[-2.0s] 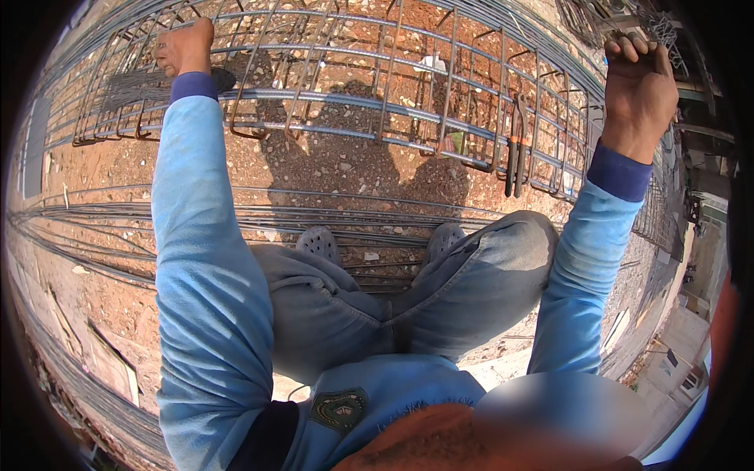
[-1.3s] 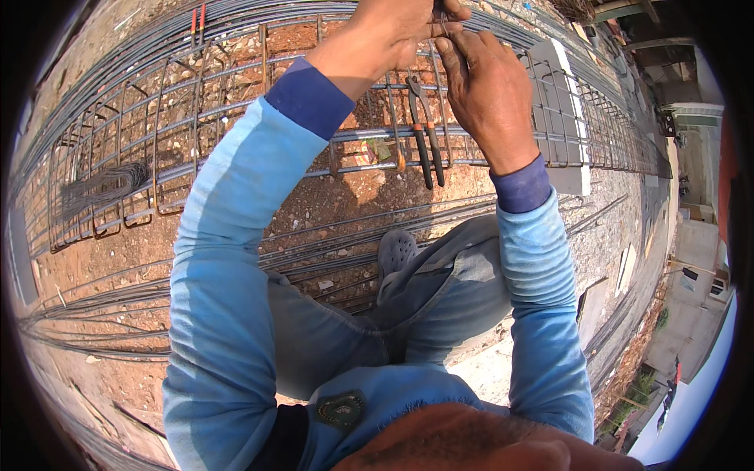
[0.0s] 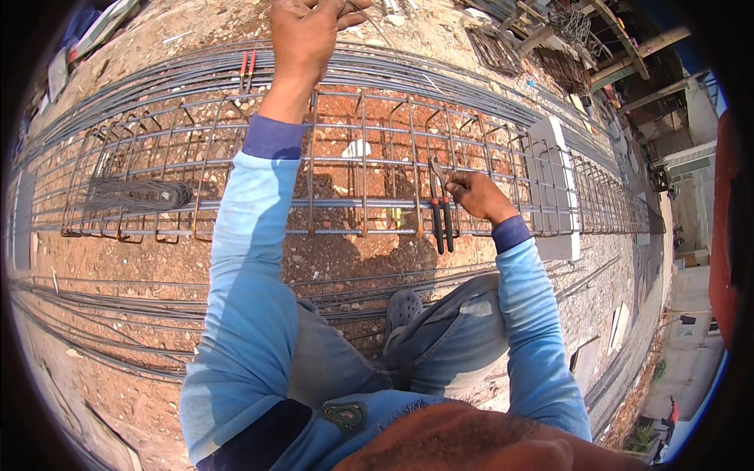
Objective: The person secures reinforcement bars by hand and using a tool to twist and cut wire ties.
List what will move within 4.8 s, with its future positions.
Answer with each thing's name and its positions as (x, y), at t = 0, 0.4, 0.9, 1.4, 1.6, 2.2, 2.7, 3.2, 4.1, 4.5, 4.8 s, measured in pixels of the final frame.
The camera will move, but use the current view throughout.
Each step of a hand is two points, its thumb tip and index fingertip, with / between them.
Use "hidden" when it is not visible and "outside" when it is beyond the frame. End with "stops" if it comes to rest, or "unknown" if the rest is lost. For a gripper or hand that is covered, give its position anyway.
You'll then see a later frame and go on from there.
thin tie wire strand: (409, 92) (420, 91) (425, 128) (429, 156) hidden hidden hidden (348, 157) (365, 150) (376, 161) (373, 166)
left hand: outside outside (483, 97)/(487, 85) (415, 120)/(413, 120) (388, 121)/(395, 123) (373, 182)/(366, 181) (364, 171)/(356, 181) (351, 164)/(343, 161) (353, 143)/(355, 137) (376, 159)/(369, 160) (379, 149)/(376, 161)
right hand: (450, 187)/(450, 186) (493, 147)/(490, 140) (578, 238)/(568, 245) (449, 127)/(441, 117) (413, 124)/(404, 113) (389, 151)/(391, 150) (378, 143)/(379, 144) (359, 145)/(362, 143) (367, 159)/(376, 163) (376, 166)/(382, 163) (372, 172)/(380, 160)

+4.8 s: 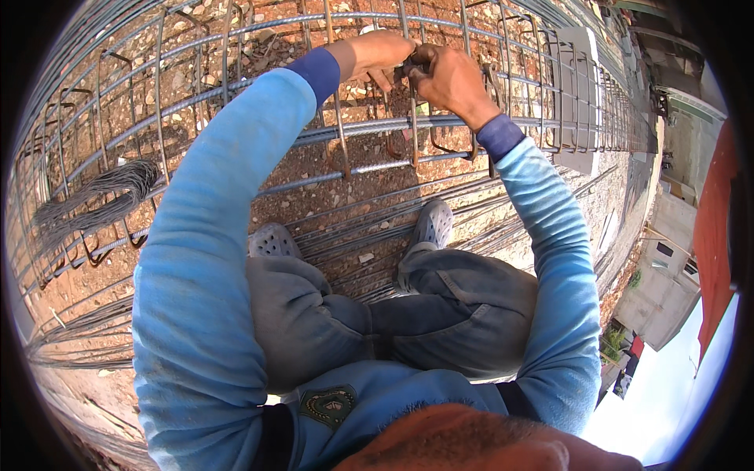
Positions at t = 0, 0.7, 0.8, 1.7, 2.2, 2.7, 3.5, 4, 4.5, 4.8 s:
black and orange pliers: (492, 100) (492, 100) (492, 100) (492, 100) (490, 119) (495, 83) (483, 62) (468, 109) (504, 79) (493, 80)
thin tie wire strand: (406, 66) (421, 66) (425, 69) (442, 103) (442, 104) hidden hidden hidden hidden hidden
left hand: (416, 45)/(405, 57) (408, 67)/(402, 66) (414, 66)/(407, 65) (412, 67)/(402, 65) (430, 81)/(406, 102) (462, 58)/(476, 67) (450, 43)/(484, 46) (438, 62)/(462, 63) (469, 43)/(479, 61) (481, 67)/(462, 88)
right hand: (410, 76)/(417, 59) (437, 82)/(439, 81) (438, 83)/(440, 79) (470, 134)/(458, 136) (482, 152)/(501, 116) (516, 102)/(514, 88) (527, 76)/(504, 45) (484, 150)/(500, 137) (535, 98)/(535, 80) (510, 94)/(513, 81)

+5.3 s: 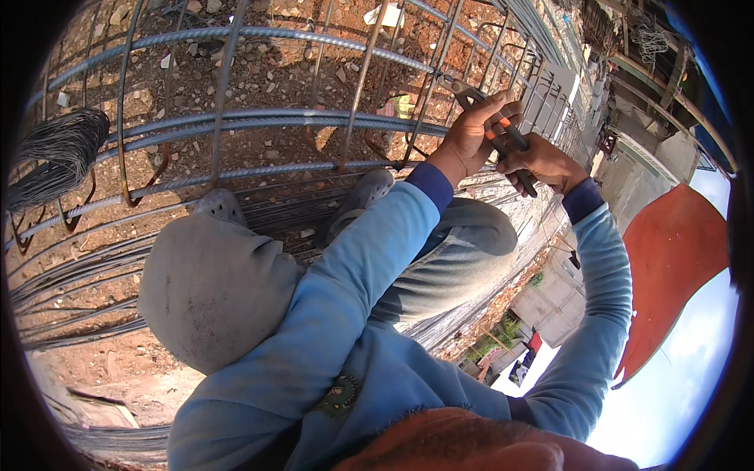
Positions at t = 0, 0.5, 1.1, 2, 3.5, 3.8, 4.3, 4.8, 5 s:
black and orange pliers: (497, 128) (507, 119) (495, 137) (473, 130) (496, 128) stops
thin tie wire strand: hidden hidden hidden hidden (395, 60) (368, 35) (363, 21) (355, 30) (359, 30)
left hand: (500, 91)/(508, 103) (491, 73)/(505, 94) (475, 96)/(476, 104) (482, 143)/(479, 151) (387, 70)/(391, 72) (358, 70)/(343, 72) (335, 18)/(333, 12) (348, 19)/(337, 11) (354, 27)/(342, 21)
right hand: (502, 162)/(508, 166) (522, 141)/(532, 131) (480, 158)/(479, 169) (464, 136)/(472, 130) (399, 33)/(408, 28) (374, 26)/(376, 20) (374, 33)/(379, 35) (370, 41)/(381, 39) (370, 46)/(379, 37)

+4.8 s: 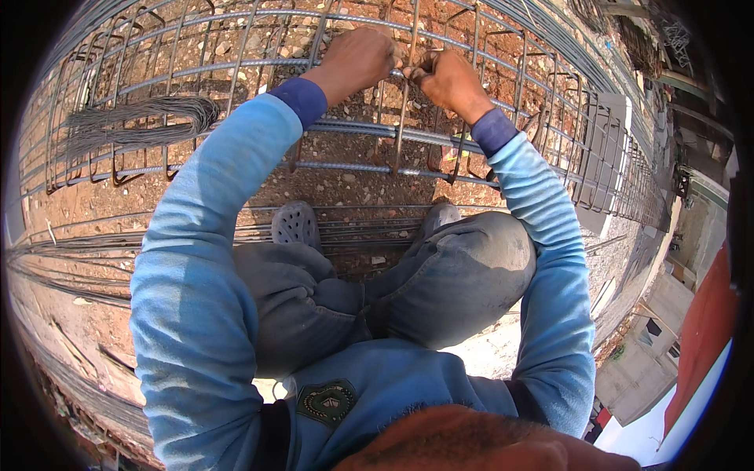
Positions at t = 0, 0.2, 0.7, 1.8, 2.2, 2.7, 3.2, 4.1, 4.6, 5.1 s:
black and orange pliers: (536, 127) (536, 127) (536, 127) (536, 127) (520, 145) (541, 139) (486, 102) (471, 75) (491, 92) (480, 112)
thin tie wire strand: (402, 68) (405, 69) (412, 77) (435, 122) (482, 116) hidden hidden hidden hidden (600, 282)
left hand: (394, 60)/(386, 55) (401, 67)/(393, 65) (411, 57)/(407, 73) (403, 82)/(388, 73) (426, 72)/(382, 86) (432, 78)/(446, 84) (444, 63)/(470, 71) (435, 55)/(464, 63) (444, 62)/(469, 72) (452, 67)/(472, 82)
right hand: (413, 76)/(425, 75) (414, 79)/(421, 72) (412, 79)/(430, 80) (479, 164)/(461, 170) (515, 144)/(528, 144) (550, 147)/(546, 141) (501, 106)/(498, 96) (498, 98)/(494, 52) (494, 185)/(550, 163) (609, 290)/(610, 286)

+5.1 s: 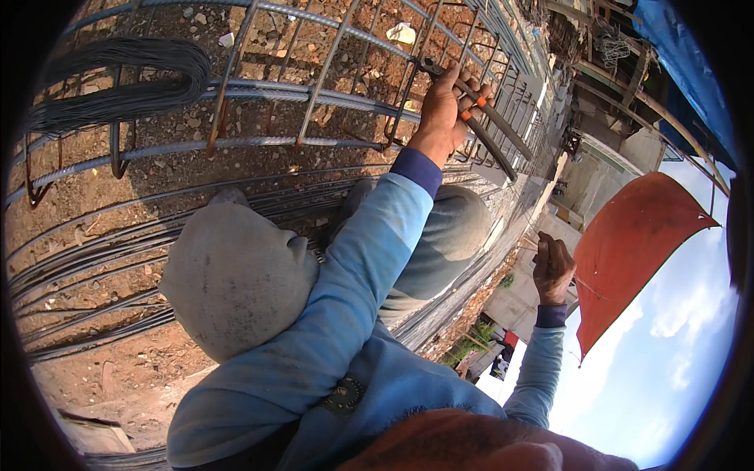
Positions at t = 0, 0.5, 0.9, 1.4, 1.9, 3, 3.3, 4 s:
black and orange pliers: (474, 110) (477, 104) (480, 99) (485, 92) (464, 118) (474, 91) (480, 105) (477, 97)
left hand: (453, 62)/(465, 79) (446, 56)/(464, 74) (448, 57)/(475, 68) (452, 56)/(476, 72) (462, 76)/(468, 72) (457, 62)/(467, 72) (469, 69)/(479, 76) (468, 58)/(474, 74)
right hand: (545, 242)/(543, 239) (509, 167)/(545, 122) (512, 127)/(500, 76) (508, 125)/(523, 127) (478, 165)/(486, 168) (493, 108)/(498, 95) (491, 139)/(502, 141) (491, 119)/(501, 111)

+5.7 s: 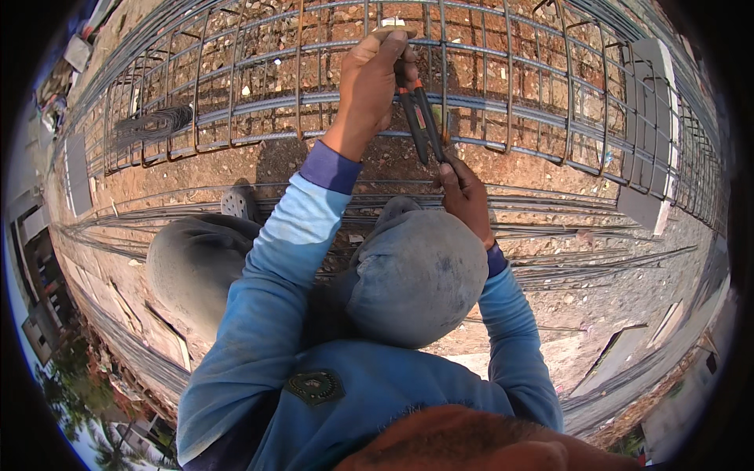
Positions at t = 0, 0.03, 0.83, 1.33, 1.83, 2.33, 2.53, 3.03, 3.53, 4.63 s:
thin tie wire strand: hidden hidden outside (244, 27) (256, 23) (266, 20) (255, 15) (280, 105) (277, 140) (264, 150)
left hand: (397, 37)/(413, 36) (407, 38)/(423, 37) outside (223, 55)/(225, 56) (259, 151)/(258, 141) (261, 150)/(257, 136) (261, 152)/(261, 139) (262, 148)/(254, 135) (259, 155)/(252, 147) (262, 173)/(274, 168)
right hand: (443, 168)/(440, 157) (449, 173)/(445, 161) outside outside (260, 6)/outside (286, 17)/(275, 10) (271, 17)/(265, 9) (290, 112)/(293, 106) (291, 132)/(299, 133) (257, 133)/(275, 122)

